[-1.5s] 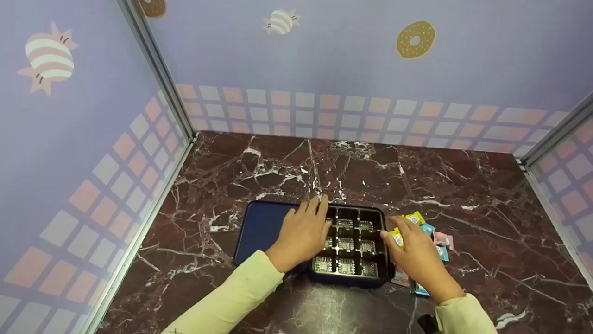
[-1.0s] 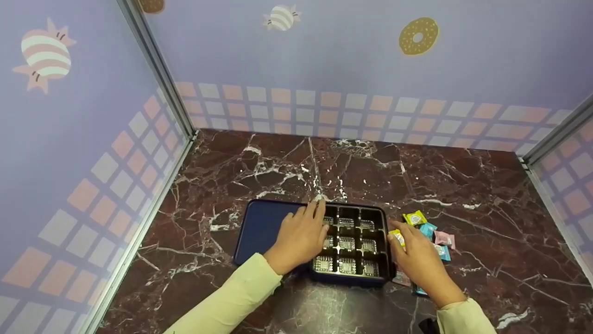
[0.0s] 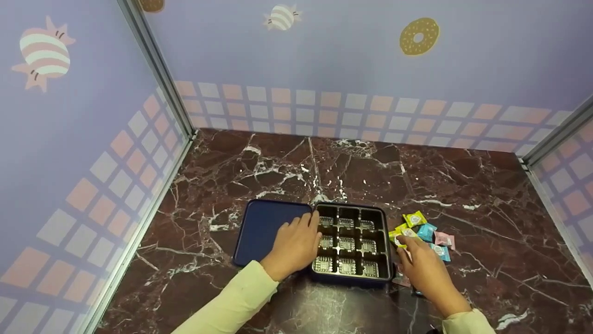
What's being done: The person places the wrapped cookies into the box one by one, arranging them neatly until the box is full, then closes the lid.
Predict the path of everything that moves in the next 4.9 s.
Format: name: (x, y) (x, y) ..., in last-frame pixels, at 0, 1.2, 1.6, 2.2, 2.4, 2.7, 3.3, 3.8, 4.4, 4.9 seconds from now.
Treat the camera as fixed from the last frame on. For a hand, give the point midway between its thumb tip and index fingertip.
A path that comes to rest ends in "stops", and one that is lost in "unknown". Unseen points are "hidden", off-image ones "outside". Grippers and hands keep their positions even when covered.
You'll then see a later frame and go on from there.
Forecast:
pink wrapped cookie: (401, 277) (401, 277) (401, 277) (401, 272) (401, 271) (402, 268) (403, 259) (403, 250) (397, 245) (388, 242)
left hand: (316, 217) (295, 220) (293, 223) (288, 222) (289, 223) (289, 224) (290, 228) stops
right hand: (393, 239) (393, 270) (393, 272) (391, 270) (392, 267) (394, 264) (395, 254) (398, 243) (392, 239) (381, 235)

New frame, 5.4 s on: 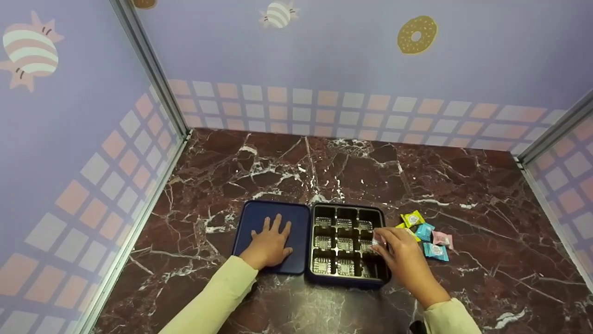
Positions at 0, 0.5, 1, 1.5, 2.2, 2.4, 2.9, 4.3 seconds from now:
right hand: (371, 234) (367, 232) (364, 231) (365, 232) (365, 237) (364, 237) (364, 239) (400, 244)

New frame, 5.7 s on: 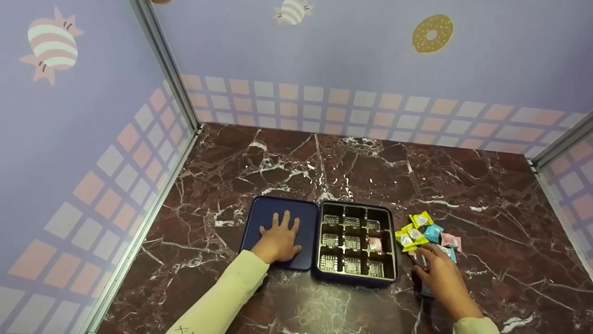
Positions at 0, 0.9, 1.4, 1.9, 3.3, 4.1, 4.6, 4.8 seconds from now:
pink wrapped cookie: (419, 258) (415, 259) (414, 260) (415, 260) (410, 241) (402, 231) (397, 228) (395, 227)
right hand: (411, 254) (410, 258) (408, 257) (408, 255) (405, 240) (398, 229) (393, 225) (392, 224)

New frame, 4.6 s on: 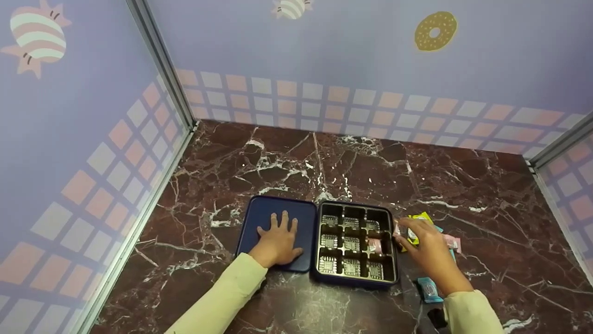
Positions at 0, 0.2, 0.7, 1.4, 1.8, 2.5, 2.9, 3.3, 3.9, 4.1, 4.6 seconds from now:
pink wrapped cookie: (397, 229) (396, 229) (393, 227) (389, 224) (386, 223) (383, 222) (382, 222) (381, 220) (372, 224) stops
right hand: (393, 226) (392, 225) (390, 224) (385, 222) (381, 221) (376, 219) (375, 217) (374, 217) (375, 217) (376, 217) (380, 218)

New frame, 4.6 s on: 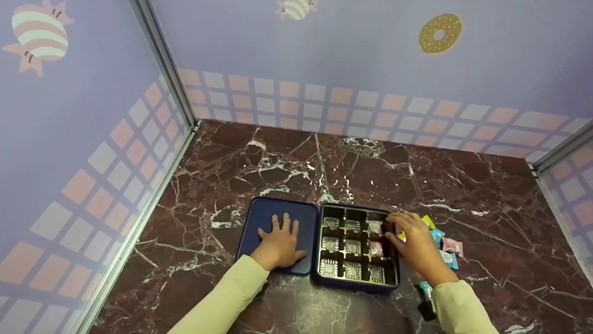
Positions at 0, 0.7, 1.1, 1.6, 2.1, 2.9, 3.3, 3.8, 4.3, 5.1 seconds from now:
right hand: (382, 221) (390, 223) (396, 225) (404, 228) (411, 232) (425, 238) (431, 240) (439, 241) stops

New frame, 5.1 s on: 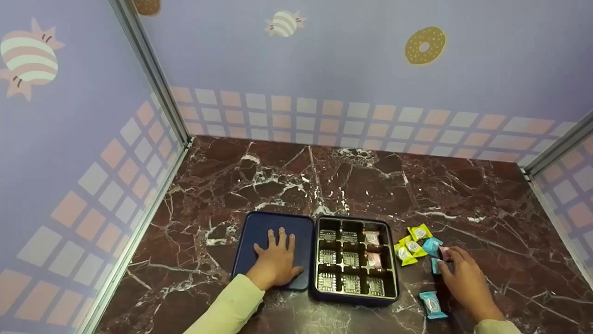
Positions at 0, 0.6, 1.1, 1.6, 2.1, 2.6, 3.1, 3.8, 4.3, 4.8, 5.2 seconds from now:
pink wrapped cookie: (447, 253) (448, 254) (447, 253) (446, 253) (446, 253) (448, 251) (446, 252) (438, 248) (426, 246) (420, 246) (410, 252)
right hand: (438, 252) (444, 249) (445, 251) (446, 252) (446, 250) (446, 249) (444, 247) (435, 244) (424, 242) (417, 241) (407, 247)

